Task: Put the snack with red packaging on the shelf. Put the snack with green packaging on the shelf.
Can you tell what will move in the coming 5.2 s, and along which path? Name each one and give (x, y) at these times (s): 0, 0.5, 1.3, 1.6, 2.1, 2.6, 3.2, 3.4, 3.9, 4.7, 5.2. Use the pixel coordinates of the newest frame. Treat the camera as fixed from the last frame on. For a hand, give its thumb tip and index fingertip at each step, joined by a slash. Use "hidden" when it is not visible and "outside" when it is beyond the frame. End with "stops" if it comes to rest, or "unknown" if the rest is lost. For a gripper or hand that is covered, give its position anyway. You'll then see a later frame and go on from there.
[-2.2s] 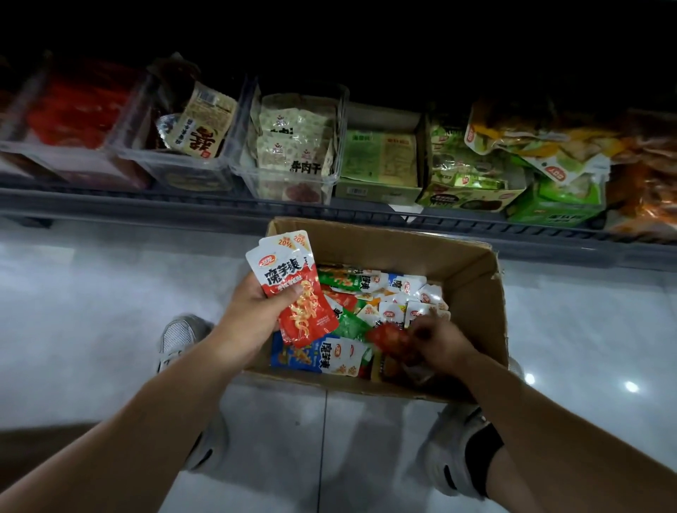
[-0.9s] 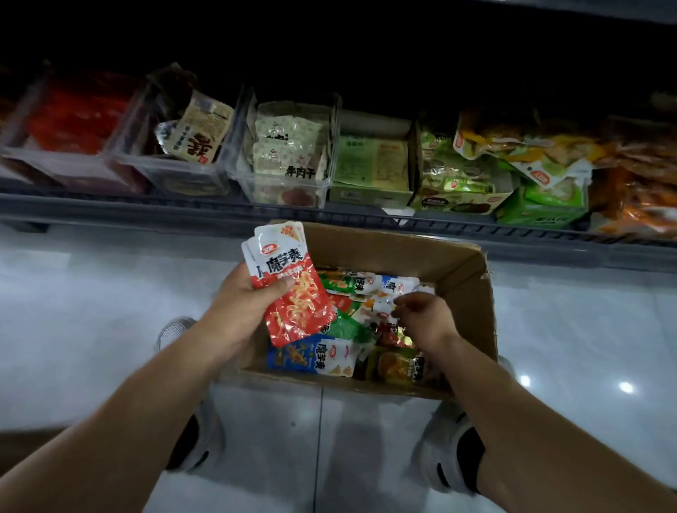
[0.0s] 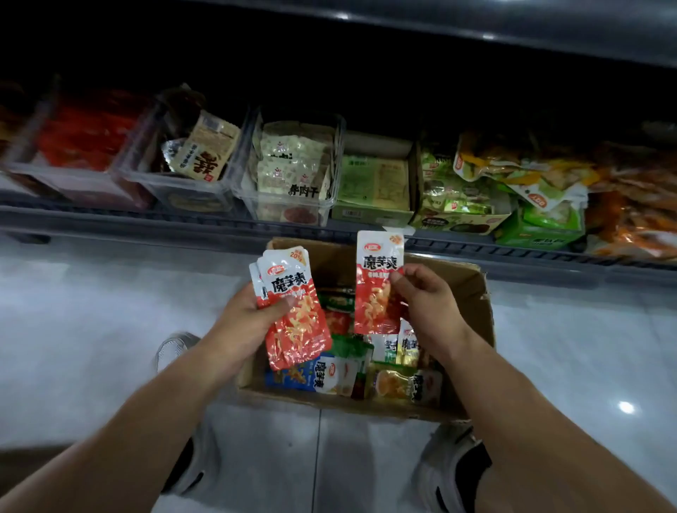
red snack packet bunch: (281, 311) (321, 304) hidden outside hidden hidden hidden hidden hidden hidden hidden
red snack packet: (295, 306) (341, 300) hidden hidden hidden hidden hidden hidden hidden hidden hidden
red snack packet: (379, 282) (361, 290) hidden outside outside outside outside outside hidden hidden hidden
green snack packet: (344, 299) (344, 299) (344, 299) (344, 299) (344, 299) (344, 299) (344, 299) (344, 299) (344, 299) (380, 308) (282, 310)
left hand: (294, 299)/(294, 282) (329, 256)/(343, 249) unknown
right hand: (393, 277)/(391, 283) (349, 271)/(361, 263) unknown

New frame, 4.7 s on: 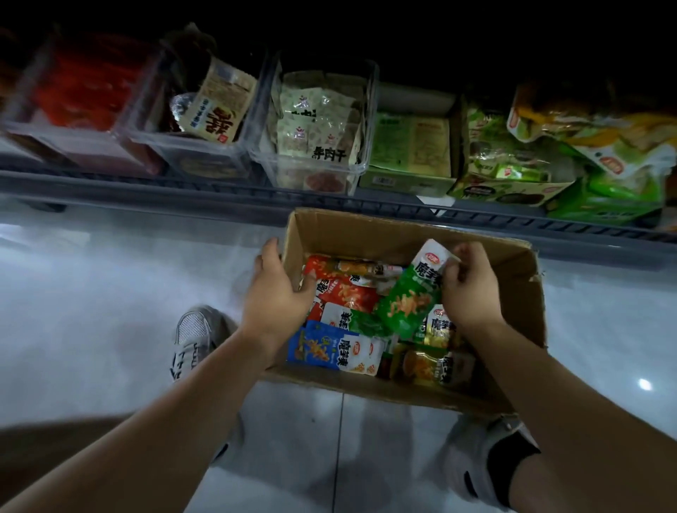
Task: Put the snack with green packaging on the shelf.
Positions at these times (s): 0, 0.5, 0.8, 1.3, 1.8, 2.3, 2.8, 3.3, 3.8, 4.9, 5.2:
green snack packet: (416, 290) (305, 291) (305, 285) (308, 288) (328, 304) (306, 278) (301, 279) (300, 280) (308, 288) hidden hidden
green snack packet: (354, 320) (354, 320) (358, 321) (392, 298) (386, 294) (325, 275) (323, 278) (324, 280) (335, 288) hidden hidden
green snack packet: hidden hidden hidden hidden hidden hidden (428, 327) (427, 320) (427, 287) (340, 292) (320, 283)
left hand: (317, 274)/(288, 240) (296, 271)/(299, 272) (291, 268)/(293, 271) (294, 269)/(296, 272) (316, 281)/(318, 282) (319, 288)/(319, 269) (315, 286)/(314, 268) (315, 289)/(315, 270) (329, 291)/(332, 270) (339, 299)/(339, 272) (320, 291)/(319, 268)
right hand: (452, 257)/(449, 255) (387, 278)/(384, 282) (377, 326)/(375, 316) (406, 296)/(398, 300) (390, 296)/(381, 294) (397, 286)/(414, 276) (423, 310)/(424, 305) (413, 305)/(413, 298) (439, 231)/(435, 234) (405, 252)/(403, 258) (426, 348)/(416, 342)

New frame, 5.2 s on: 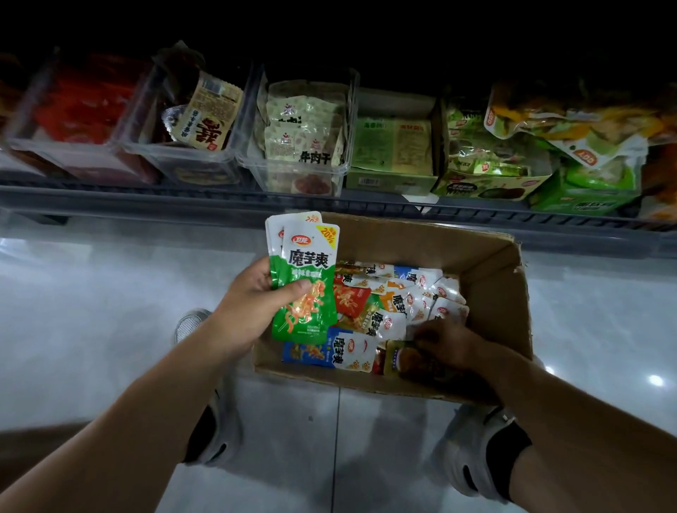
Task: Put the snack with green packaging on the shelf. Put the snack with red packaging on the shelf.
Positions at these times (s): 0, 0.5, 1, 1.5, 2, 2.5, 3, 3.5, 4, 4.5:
green snack packet: (308, 280) (307, 282) (305, 289) (333, 282) (581, 131) hidden hidden hidden hidden hidden
green snack packet: hidden hidden (392, 248) (375, 273) outside hidden hidden hidden outside hidden
yellow snack packet: (419, 361) (404, 330) (398, 358) stops
left hand: (307, 287)/(306, 266) (308, 289)/(308, 266) (308, 295)/(304, 276) (357, 282)/(350, 257) unknown
right hand: (417, 342)/(408, 337) (415, 329)/(419, 327) (416, 245)/(424, 214) (372, 299)/(389, 265) (609, 147)/(584, 91) unknown

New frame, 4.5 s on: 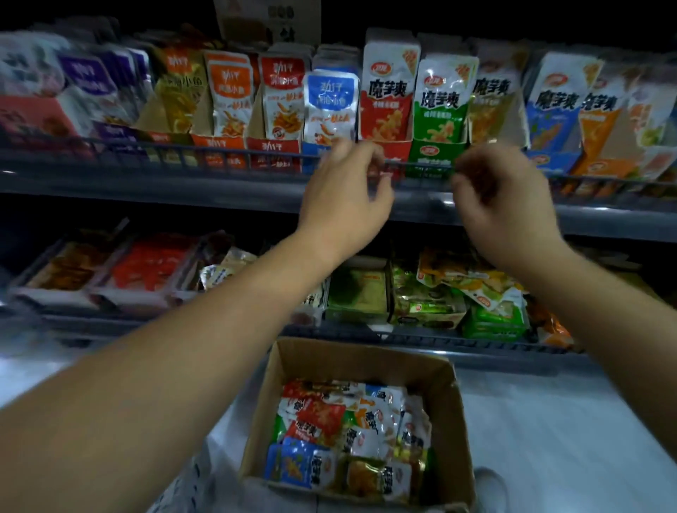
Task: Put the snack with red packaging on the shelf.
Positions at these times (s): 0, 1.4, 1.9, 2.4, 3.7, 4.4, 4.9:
red snack packet: (317, 414) (315, 407) (362, 425) (264, 381) (242, 403) (244, 398) hidden
red snack packet: hidden hidden hidden hidden (258, 391) (263, 391) (279, 398)
red snack packet: hidden (301, 386) (301, 386) (301, 386) (301, 386) (319, 409) (316, 405)
left hand: (387, 177)/(381, 163) (289, 417)/(290, 403) (285, 408)/(289, 398) (272, 378)/(273, 373) (257, 389)/(261, 382) (262, 386)/(265, 379) (286, 391)/(290, 387)
right hand: (458, 176)/(459, 164) (330, 420)/(332, 412) (377, 433)/(375, 427) (307, 414)/(303, 415) (317, 396)/(316, 397) (336, 407)/(338, 398) (330, 361)/(328, 356)

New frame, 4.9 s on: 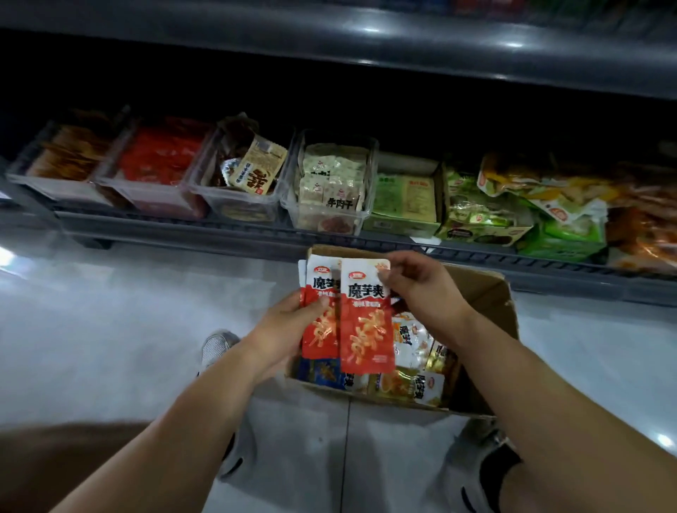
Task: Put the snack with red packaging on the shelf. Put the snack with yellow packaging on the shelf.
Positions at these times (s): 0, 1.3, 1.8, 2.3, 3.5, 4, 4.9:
red snack packet: (323, 307) (269, 295) (288, 292) (382, 302) hidden hidden hidden
red snack packet: (366, 315) (296, 299) (317, 304) (413, 316) hidden hidden hidden
red snack packet: hidden (341, 331) (391, 316) (463, 325) outside outside outside
left hand: (332, 299)/(334, 296) (297, 303)/(294, 290) (325, 305)/(317, 292) (438, 334)/(421, 294) outside outside outside
right hand: (381, 270)/(379, 265) (348, 322)/(348, 321) (399, 270)/(399, 278) (486, 239)/(492, 234) outside outside outside

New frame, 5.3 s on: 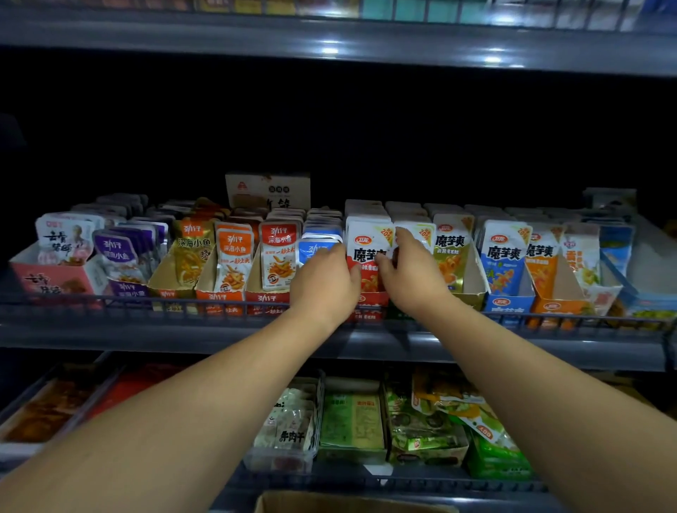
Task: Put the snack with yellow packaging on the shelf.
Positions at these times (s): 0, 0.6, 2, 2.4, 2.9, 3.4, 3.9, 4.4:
left hand: (359, 258)/(346, 253) (311, 369)/(300, 368) outside outside outside outside outside outside
right hand: (378, 253)/(390, 237) (380, 420)/(380, 396) outside outside outside outside outside outside

